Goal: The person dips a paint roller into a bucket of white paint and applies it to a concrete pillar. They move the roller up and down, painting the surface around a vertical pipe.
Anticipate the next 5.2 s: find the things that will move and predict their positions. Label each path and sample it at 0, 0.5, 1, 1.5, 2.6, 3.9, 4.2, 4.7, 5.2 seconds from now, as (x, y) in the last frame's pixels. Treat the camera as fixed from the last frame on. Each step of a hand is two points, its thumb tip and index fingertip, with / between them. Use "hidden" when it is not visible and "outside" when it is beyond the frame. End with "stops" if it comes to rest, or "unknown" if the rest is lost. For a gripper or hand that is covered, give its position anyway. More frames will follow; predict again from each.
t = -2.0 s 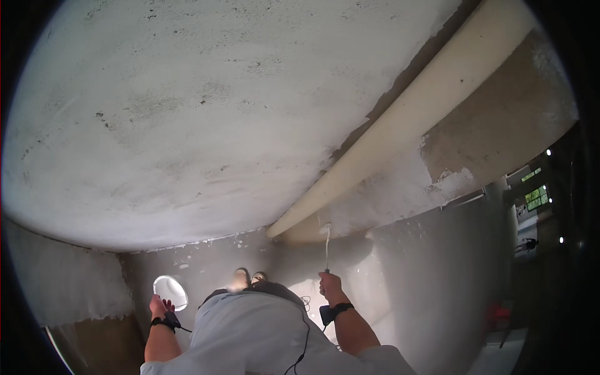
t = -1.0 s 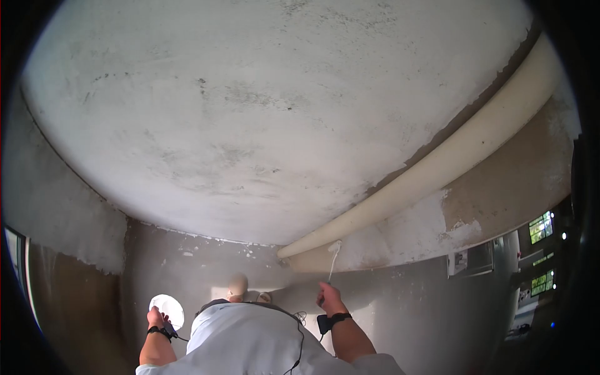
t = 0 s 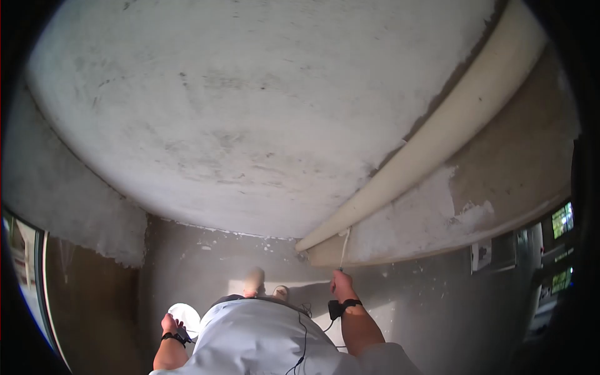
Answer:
white paint bucket: (184, 320) (181, 281) (175, 302) (166, 314) (170, 272) (176, 267) (182, 256) (178, 270) (169, 275)
small paint roller: (344, 250) (345, 276) (346, 242) (347, 249) (339, 254) (341, 267) (342, 264) (335, 246) (338, 255)
left hand: (172, 315)/(173, 315) (166, 277)/(167, 279) (160, 293)/(162, 295) (152, 305)/(155, 308) (156, 262)/(158, 266) (164, 260)/(164, 264) (169, 250)/(170, 253) (168, 262)/(169, 263) (157, 265)/(160, 267)
right hand: (336, 270)/(337, 276) (337, 298)/(339, 304) (340, 260)/(342, 266) (339, 270)/(342, 275) (327, 272)/(330, 277) (330, 288)/(333, 293) (331, 286)/(336, 291) (331, 253)/(331, 258) (330, 271)/(330, 277)

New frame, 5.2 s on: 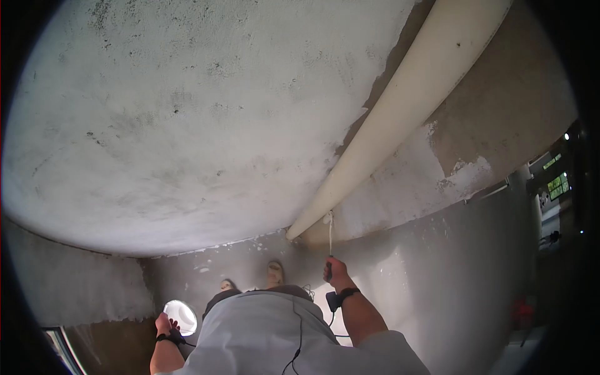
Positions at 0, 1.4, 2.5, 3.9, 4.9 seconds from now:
white paint bucket: (181, 318) (167, 308) (161, 277) (178, 287) (141, 308)
small paint roller: (331, 239) (334, 248) (313, 240) (333, 237) (333, 236)
left hand: (166, 314)/(169, 314) (156, 302)/(157, 303) (157, 277)/(161, 279) (161, 280)/(163, 282) (119, 301)/(124, 305)
right hand: (329, 257)/(331, 264) (321, 268)/(323, 274) (307, 251)/(310, 256) (332, 259)/(332, 265) (327, 260)/(328, 265)

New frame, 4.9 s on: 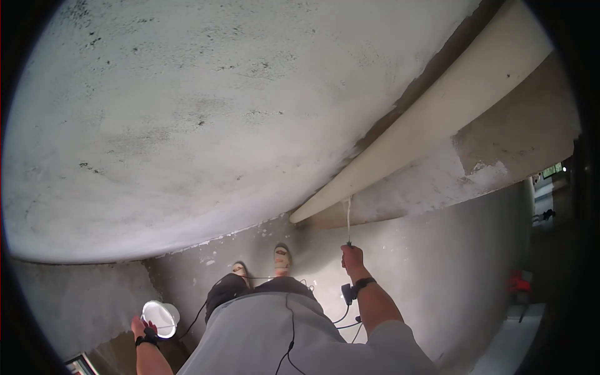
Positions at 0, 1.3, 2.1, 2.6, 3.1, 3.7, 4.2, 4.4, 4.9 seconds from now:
white paint bucket: (160, 319) (171, 300) (179, 289) (179, 297) (178, 303) (181, 292) (179, 290) (178, 300) (176, 315)
small paint roller: (349, 222) (343, 216) (358, 253) (350, 229) (341, 214) (352, 250) (350, 242) (344, 230) (337, 214)
left hand: (138, 316)/(142, 319) (155, 298)/(157, 299) (165, 285)/(167, 287) (165, 297)/(167, 298) (159, 304)/(161, 306) (166, 289)/(165, 292) (166, 291)/(167, 293) (161, 299)/(163, 301) (162, 314)/(160, 315)
right hand: (344, 246)/(346, 251) (336, 228)/(339, 234) (346, 277)/(349, 281) (342, 252)/(345, 257) (334, 228)/(336, 236) (340, 271)/(341, 276) (337, 261)/(340, 267) (333, 249)/(334, 255) (330, 227)/(333, 235)

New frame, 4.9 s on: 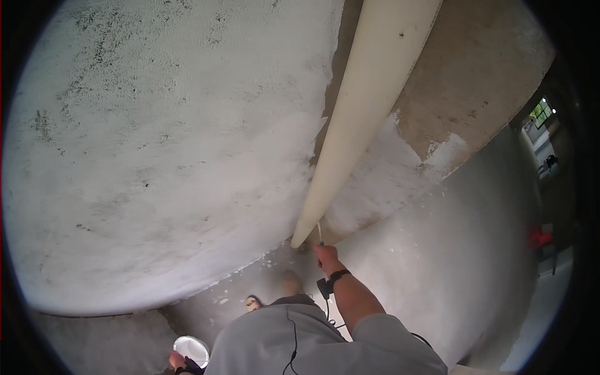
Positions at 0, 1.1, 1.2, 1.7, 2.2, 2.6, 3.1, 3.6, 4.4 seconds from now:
white paint bucket: (192, 352) (189, 321) (190, 323) (195, 337) (195, 341) (191, 328) (190, 321) (193, 327) (193, 321)
small paint roller: (320, 233) (344, 261) (342, 258) (325, 232) (324, 230) (343, 257) (357, 265) (352, 242) (354, 245)
left hand: (179, 352)/(177, 353) (176, 318)/(177, 320) (177, 320)/(178, 322) (181, 337)/(182, 336) (180, 339)/(182, 339) (180, 328)/(181, 329) (179, 316)/(181, 317) (180, 323)/(181, 325) (179, 317)/(181, 318)
right hand: (316, 247)/(320, 254) (333, 284)/(333, 288) (332, 280)/(332, 285) (319, 252)/(320, 259) (321, 250)/(323, 255) (337, 279)/(335, 285) (342, 290)/(342, 296) (334, 267)/(336, 274) (341, 269)/(342, 276)

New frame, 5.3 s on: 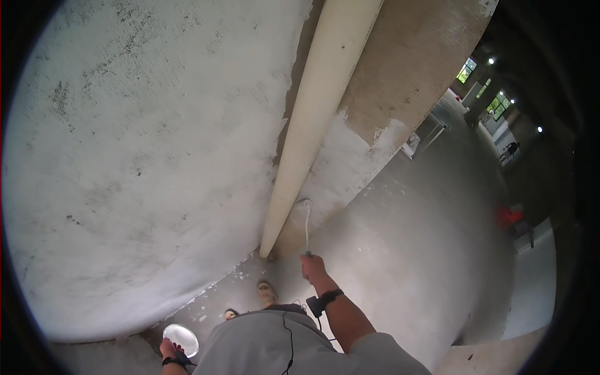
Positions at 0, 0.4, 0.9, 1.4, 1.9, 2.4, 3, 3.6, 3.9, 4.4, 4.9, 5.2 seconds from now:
small paint roller: (307, 231) (295, 224) (312, 245) (313, 251) (292, 231) (293, 232) (327, 270) (374, 288) (349, 230) (352, 228) (372, 298) (371, 299)
left hand: (169, 339)/(171, 340) (170, 344)/(172, 345) (168, 338)/(170, 340) (169, 337)/(170, 339) (170, 349)/(172, 351) (168, 348)/(170, 350) (168, 334)/(169, 335) (158, 342)/(163, 343) (162, 339)/(161, 343) (183, 349)/(173, 348) (159, 331)/(164, 334) (161, 333)/(165, 334)
right hand: (303, 257)/(306, 261) (293, 241)/(297, 246) (310, 272)/(314, 274) (311, 274)/(316, 277) (291, 250)/(296, 252) (293, 251)/(298, 254) (323, 285)/(326, 289) (368, 289)/(363, 287) (349, 242)/(344, 242) (350, 241)/(345, 240) (364, 294)/(361, 297) (361, 293)/(360, 293)

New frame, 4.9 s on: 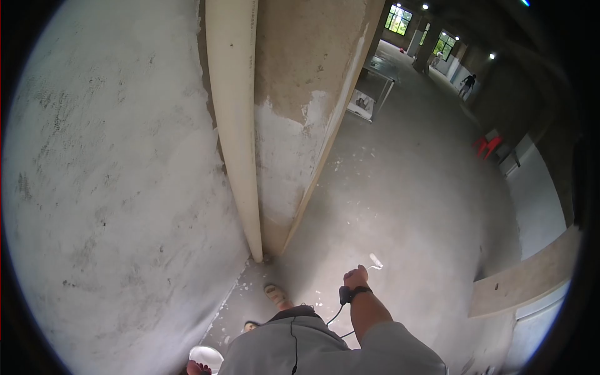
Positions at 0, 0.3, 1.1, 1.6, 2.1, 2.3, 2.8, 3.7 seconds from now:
small paint roller: (370, 266) (369, 268) (336, 229) (378, 280) (312, 211) (316, 213) (375, 282) (321, 207)
right hand: (361, 265)/(360, 269) (358, 265)/(356, 266) (332, 233)/(330, 237) (356, 266)/(354, 270) (301, 222)/(302, 226) (308, 226)/(310, 230) (360, 278)/(360, 278) (310, 220)/(312, 223)

